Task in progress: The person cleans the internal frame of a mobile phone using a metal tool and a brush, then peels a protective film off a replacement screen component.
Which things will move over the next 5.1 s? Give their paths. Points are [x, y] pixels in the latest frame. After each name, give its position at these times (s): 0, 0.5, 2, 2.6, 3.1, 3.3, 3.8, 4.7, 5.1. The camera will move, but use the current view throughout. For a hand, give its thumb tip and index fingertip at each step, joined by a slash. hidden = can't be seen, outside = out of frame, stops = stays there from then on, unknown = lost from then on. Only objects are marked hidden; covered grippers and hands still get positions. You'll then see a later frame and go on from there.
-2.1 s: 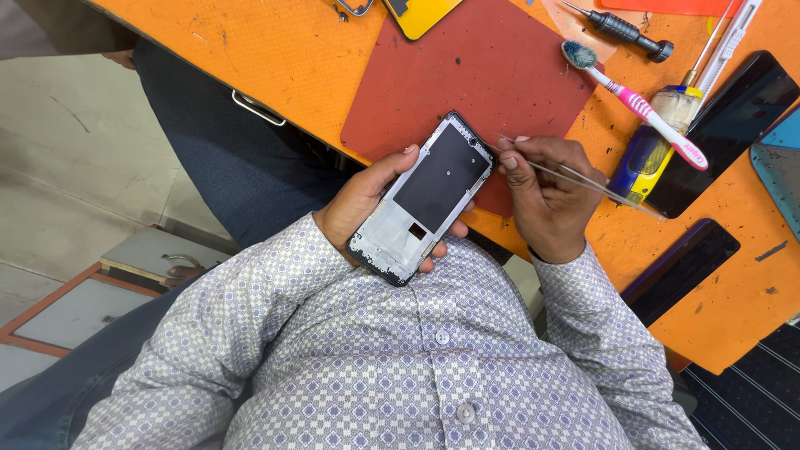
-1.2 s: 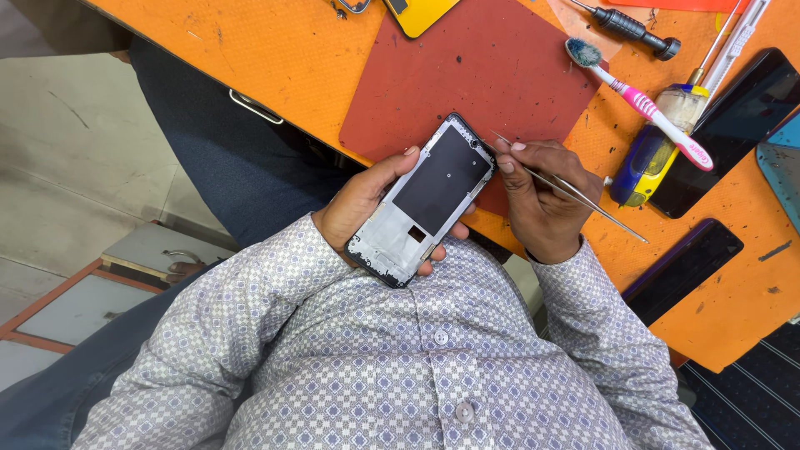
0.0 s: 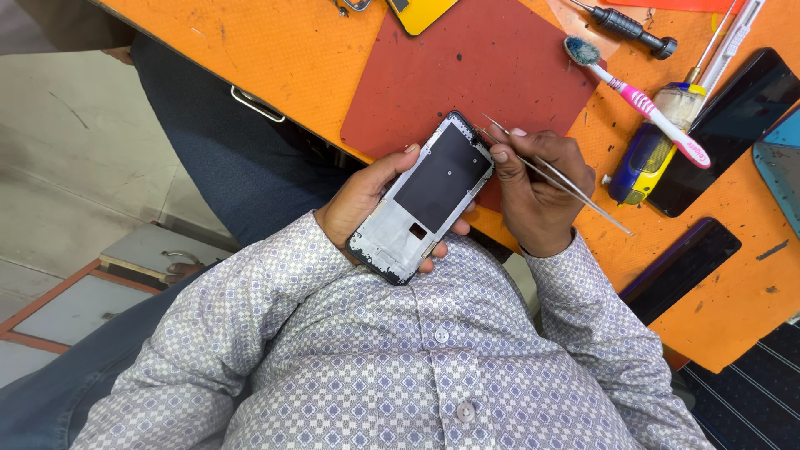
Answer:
phone internal frame chassis: [421, 198] [421, 202] [422, 198] [412, 199] [405, 201] [404, 200] [399, 207] hidden [521, 278]
metal tweezers: [558, 176] [558, 176] [556, 173] [572, 167] [582, 173] [581, 172] [561, 105] [614, 79] [614, 79]
pink and white toothbrush: [639, 101] [639, 101] [639, 101] [639, 101] [639, 101] [639, 101] [639, 101] [594, 182] [625, 136]
left hand: [408, 142]/[469, 181] [408, 142]/[471, 183] [409, 143]/[469, 183] [410, 144]/[467, 181] [410, 144]/[469, 183] [409, 143]/[469, 183] [408, 143]/[470, 183] [428, 151]/[486, 206] [429, 173]/[486, 224]
right hand: [501, 148]/[520, 142] [496, 147]/[513, 142] [503, 143]/[526, 141] [502, 138]/[526, 134] [510, 143]/[536, 141] [508, 144]/[532, 143] [546, 162]/[569, 134] [578, 184]/[574, 146] [594, 163]/[588, 133]

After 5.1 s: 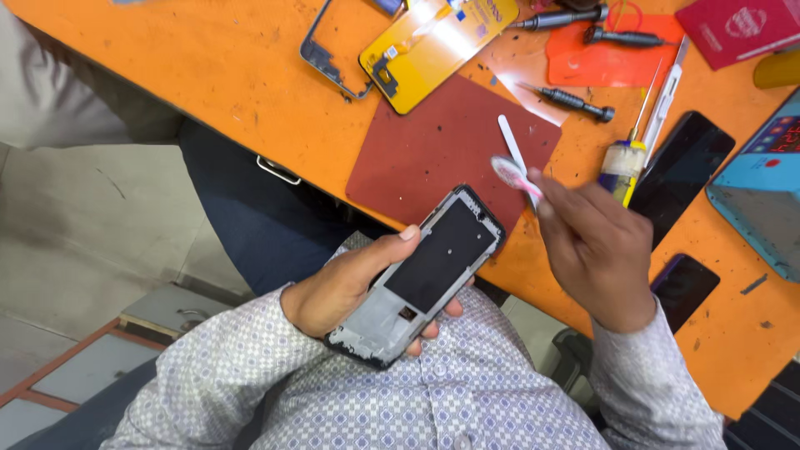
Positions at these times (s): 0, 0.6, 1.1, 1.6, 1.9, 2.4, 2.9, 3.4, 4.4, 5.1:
phone internal frame chassis: [416, 276] [425, 253] [413, 237] [395, 235] [439, 242] [449, 255] [459, 196] stops
metal tweezers: [514, 150] [514, 150] [514, 150] [523, 148] [570, 162] stops
pink and white toothbrush: [538, 196] [539, 227] [564, 189] [600, 116] stops
yellow-backed replacement screen: [438, 45] [438, 45] [438, 45] [438, 45] [438, 45] [438, 45] [393, 140] [338, 325] [363, 221] [394, 153]
left hand: [407, 228]/[460, 270] [398, 225]/[455, 249] [383, 210]/[445, 234] [374, 204]/[415, 209] [441, 265]/[420, 177] [449, 264]/[459, 189] [387, 205]/[385, 171] [390, 235]/[443, 198] [424, 236]/[463, 183] [444, 203]/[464, 174]
right hand: [541, 216]/[531, 193] [543, 233]/[540, 204] [576, 209]/[566, 184] [515, 173]/[521, 147] [545, 132]/[552, 97] [459, 152]/[410, 88] [442, 104]/[424, 91] [414, 218]/[374, 202] [459, 194]/[471, 174] [423, 185]/[449, 153]

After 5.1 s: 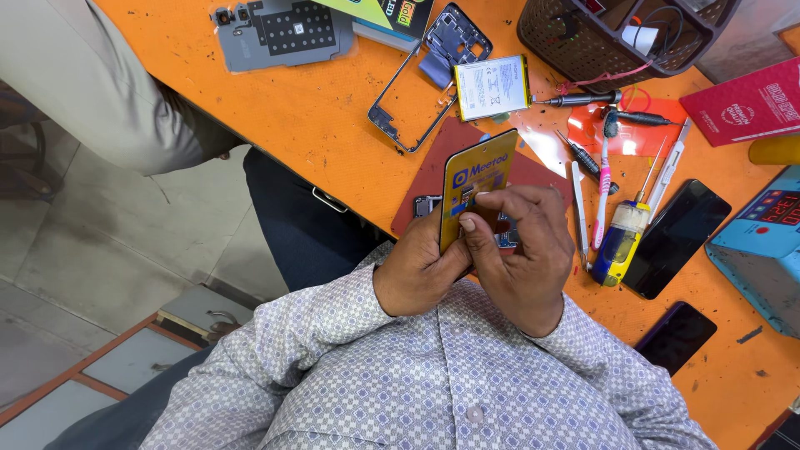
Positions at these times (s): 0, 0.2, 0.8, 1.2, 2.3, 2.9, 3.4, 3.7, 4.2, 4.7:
yellow-backed replacement screen: [472, 188] [470, 184] [470, 183] [475, 179] [472, 179] [448, 220] [436, 214] [430, 208] [445, 226] [447, 225]
left hand: [480, 232]/[496, 212] [477, 229]/[489, 213] [479, 227]/[492, 196] [479, 222]/[490, 179] [472, 222]/[481, 185] [449, 210]/[459, 214] [436, 208]/[442, 218] [424, 197]/[425, 220] [426, 208]/[457, 211] [451, 218]/[463, 206]
right hand: [465, 216]/[487, 194] [464, 215]/[481, 199] [466, 215]/[480, 197] [473, 213]/[489, 184] [470, 212]/[510, 170] [458, 226]/[480, 174] [439, 250]/[445, 226] [427, 285]/[416, 261] [550, 169]/[557, 158] [509, 190]/[528, 182]

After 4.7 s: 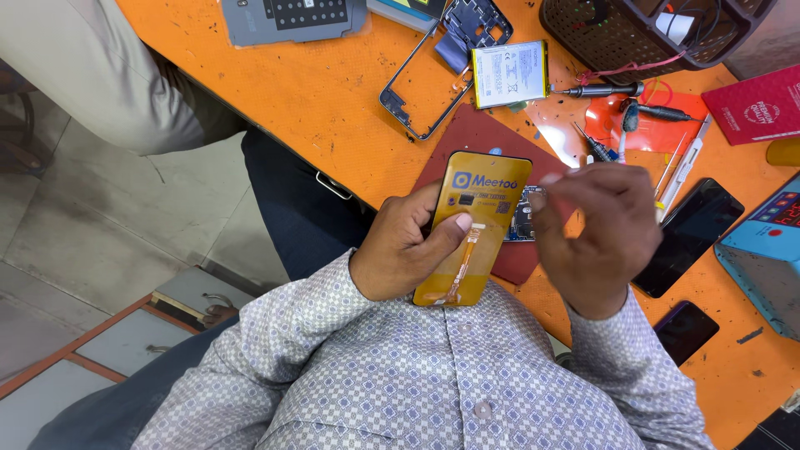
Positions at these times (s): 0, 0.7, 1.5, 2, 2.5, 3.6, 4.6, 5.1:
yellow-backed replacement screen: [472, 229] [477, 240] [483, 243] [467, 233] [492, 227] [466, 235] [465, 251] [467, 254]
left hand: [468, 215]/[480, 202] [480, 231]/[488, 215] [490, 235]/[499, 218] [463, 215]/[482, 193] [491, 205]/[523, 192] [451, 171]/[462, 155] [472, 174]/[489, 150] [482, 191]/[496, 167]
right hand: [530, 187]/[553, 181] [493, 223]/[492, 207] [504, 216]/[498, 204] [589, 185]/[608, 174] [570, 191]/[558, 171] [485, 234]/[480, 234] [509, 182]/[529, 183] [503, 181]/[527, 169]

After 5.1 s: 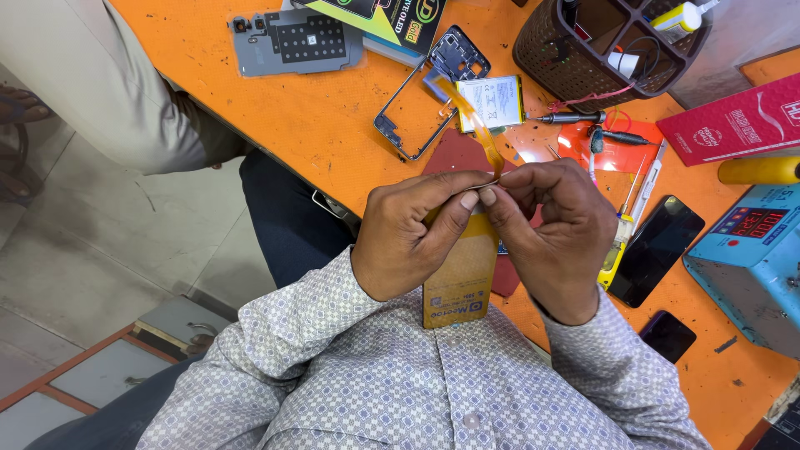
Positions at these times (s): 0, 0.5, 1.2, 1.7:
left hand: [472, 198]/[484, 178] [477, 202]/[488, 185] [460, 198]/[476, 180] [473, 212]/[487, 194]
right hand: [489, 192]/[510, 181] [492, 201]/[512, 190] [575, 213]/[575, 198] [492, 229]/[516, 174]

